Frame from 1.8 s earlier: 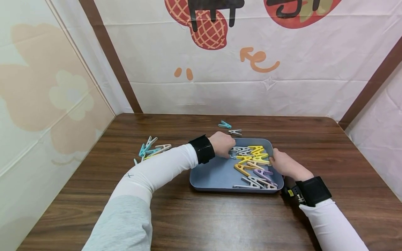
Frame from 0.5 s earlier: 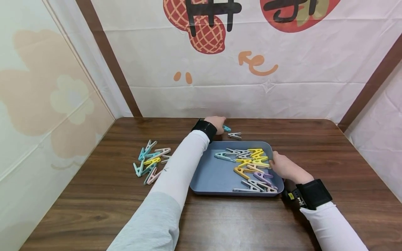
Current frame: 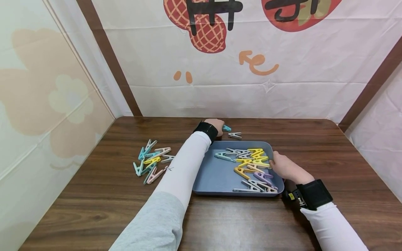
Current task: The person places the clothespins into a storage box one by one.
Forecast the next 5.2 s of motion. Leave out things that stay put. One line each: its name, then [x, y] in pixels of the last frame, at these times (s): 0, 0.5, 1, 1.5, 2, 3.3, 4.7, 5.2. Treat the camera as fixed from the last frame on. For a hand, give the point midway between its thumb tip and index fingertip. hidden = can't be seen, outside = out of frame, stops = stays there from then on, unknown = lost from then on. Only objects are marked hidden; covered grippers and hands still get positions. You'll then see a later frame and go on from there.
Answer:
turquoise clothespin: [226, 128] [226, 129] [224, 130] [223, 120] [223, 128] [220, 152] stops
left hand: [213, 130] [214, 130] [213, 128] [210, 121] [211, 130] [207, 153] [223, 129] [229, 134]

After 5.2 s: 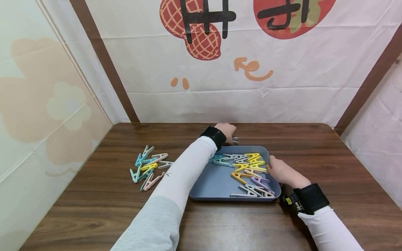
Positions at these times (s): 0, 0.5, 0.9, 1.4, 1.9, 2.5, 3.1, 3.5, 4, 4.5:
gray clothespin: [235, 140] [233, 139] [231, 137] [229, 136] [214, 134] [205, 156] [208, 161] [206, 159] [201, 159] [201, 159]
left hand: [226, 138] [229, 139] [231, 139] [221, 135] [207, 137] [197, 159] [198, 160] [196, 159] [171, 137] [146, 137]

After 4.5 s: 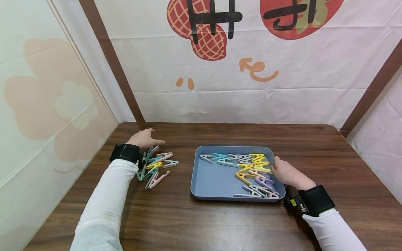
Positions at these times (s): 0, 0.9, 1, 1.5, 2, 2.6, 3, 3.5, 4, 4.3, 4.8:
gray clothespin: [152, 150] [152, 149] [152, 149] [162, 135] [192, 139] [208, 165] [207, 167] [207, 167] [204, 164] stops
left hand: [151, 137] [146, 148] [146, 148] [158, 137] [187, 142] [201, 166] [199, 168] [200, 168] [183, 155] [161, 149] [140, 152]

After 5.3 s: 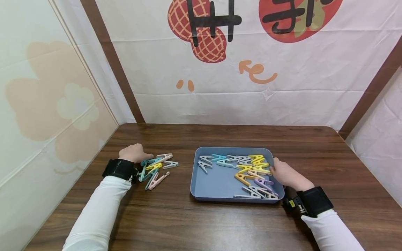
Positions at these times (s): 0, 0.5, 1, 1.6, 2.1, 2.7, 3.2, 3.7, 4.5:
turquoise clothespin: [144, 162] [144, 161] [153, 144] [181, 143] [204, 166] [208, 179] [209, 178] [206, 177] [205, 175]
left hand: [139, 158] [138, 157] [146, 147] [177, 144] [201, 164] [200, 181] [199, 179] [199, 176] [170, 154]

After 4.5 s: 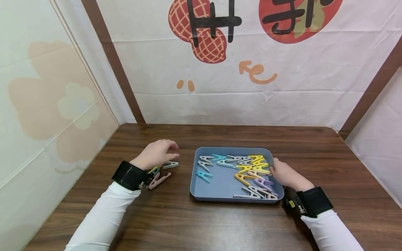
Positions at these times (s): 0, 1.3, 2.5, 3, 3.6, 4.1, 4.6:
gray clothespin: [170, 165] [174, 160] [205, 181] [204, 184] [205, 180] stops
left hand: [171, 154] [164, 162] [193, 182] [192, 184] [192, 181] [186, 169] [159, 154]

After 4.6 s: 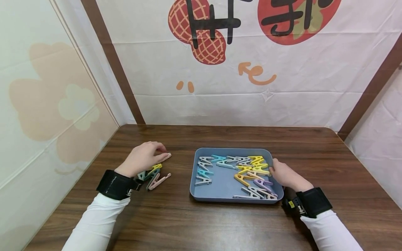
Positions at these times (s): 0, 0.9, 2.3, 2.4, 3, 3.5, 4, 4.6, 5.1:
pale pink clothespin: [165, 157] [164, 157] [191, 148] [196, 151] [218, 168] [220, 172] [221, 172] [219, 171] [218, 170]
left hand: [159, 155] [152, 159] [178, 152] [183, 154] [204, 169] [207, 172] [207, 173] [206, 170] [184, 151]

